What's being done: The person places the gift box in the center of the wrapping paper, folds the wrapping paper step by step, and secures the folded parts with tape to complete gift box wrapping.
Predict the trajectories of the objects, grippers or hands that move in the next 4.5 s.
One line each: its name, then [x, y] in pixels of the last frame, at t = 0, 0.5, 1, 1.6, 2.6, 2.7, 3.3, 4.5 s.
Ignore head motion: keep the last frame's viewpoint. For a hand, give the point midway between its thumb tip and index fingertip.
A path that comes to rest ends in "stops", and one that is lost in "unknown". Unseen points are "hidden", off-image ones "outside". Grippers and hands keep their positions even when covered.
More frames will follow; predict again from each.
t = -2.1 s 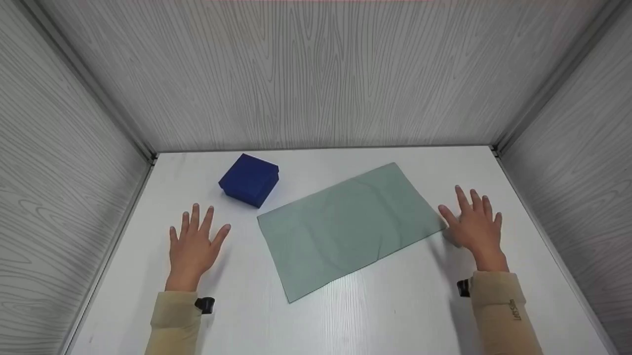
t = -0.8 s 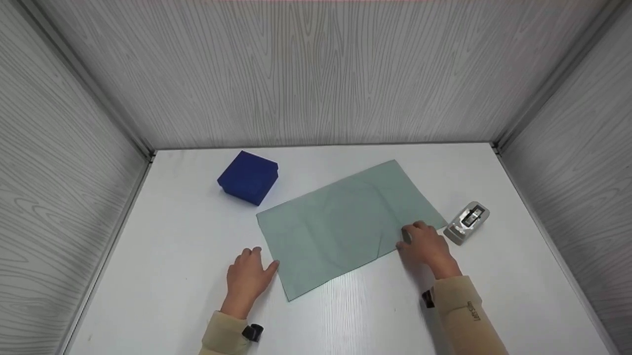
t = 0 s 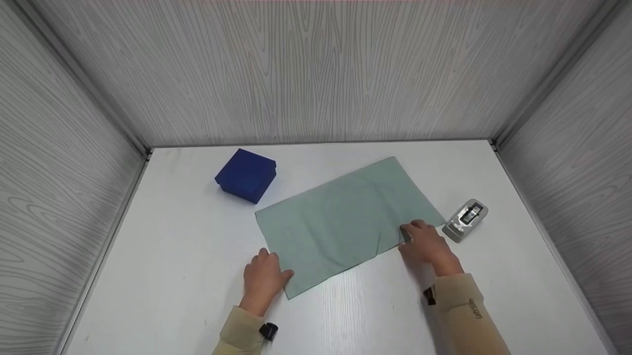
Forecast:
green and blue-grey wrapping paper: [347, 222] [348, 221] [346, 218] [334, 231] [330, 245] stops
left hand: [279, 264] [280, 260] [271, 240] [254, 243] [237, 247] [237, 248] [241, 247] [246, 233]
right hand: [397, 230] [398, 231] [396, 230] [410, 224] [417, 247] [417, 253] [417, 253] [389, 242]

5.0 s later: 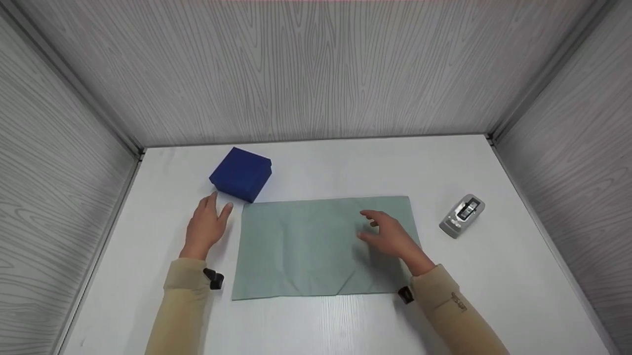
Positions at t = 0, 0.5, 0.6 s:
left hand: [219, 193] [217, 178] [220, 177]
right hand: [355, 219] [341, 209] [340, 209]

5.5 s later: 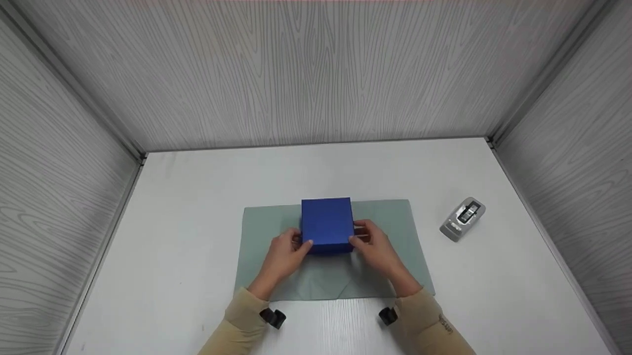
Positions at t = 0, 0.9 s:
left hand: [304, 233] [291, 249]
right hand: [346, 225] [367, 244]

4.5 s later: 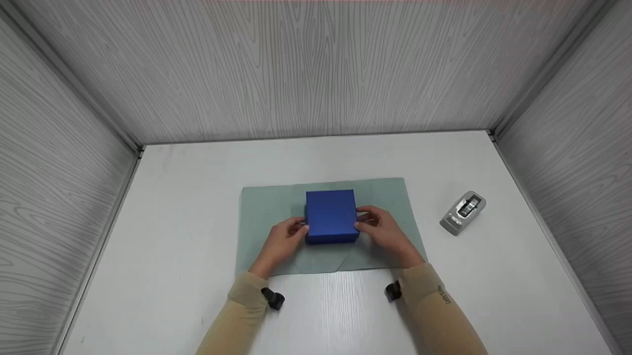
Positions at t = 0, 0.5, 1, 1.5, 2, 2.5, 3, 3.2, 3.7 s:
left hand: [304, 218] [304, 219] [304, 218] [304, 218] [288, 228] [275, 245] stops
right hand: [350, 212] [351, 212] [352, 213] [352, 213] [381, 214] [412, 235] stops

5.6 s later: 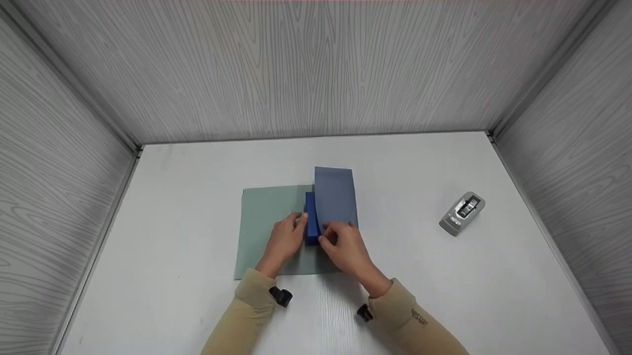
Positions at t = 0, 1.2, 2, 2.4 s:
left hand: [301, 208] [305, 214] [305, 222] [306, 223]
right hand: [318, 233] [339, 207] stops

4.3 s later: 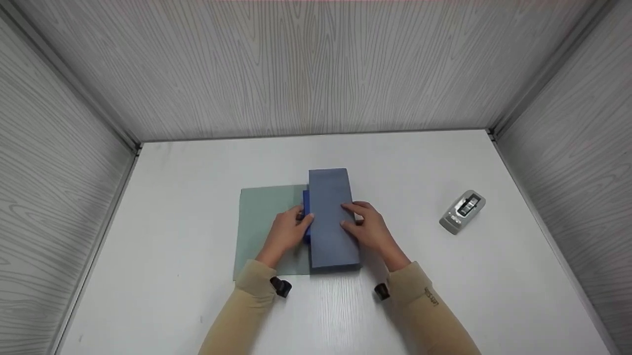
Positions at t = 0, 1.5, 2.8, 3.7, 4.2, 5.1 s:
left hand: [305, 206] [308, 206] [238, 235] [240, 248] [233, 242] [249, 229]

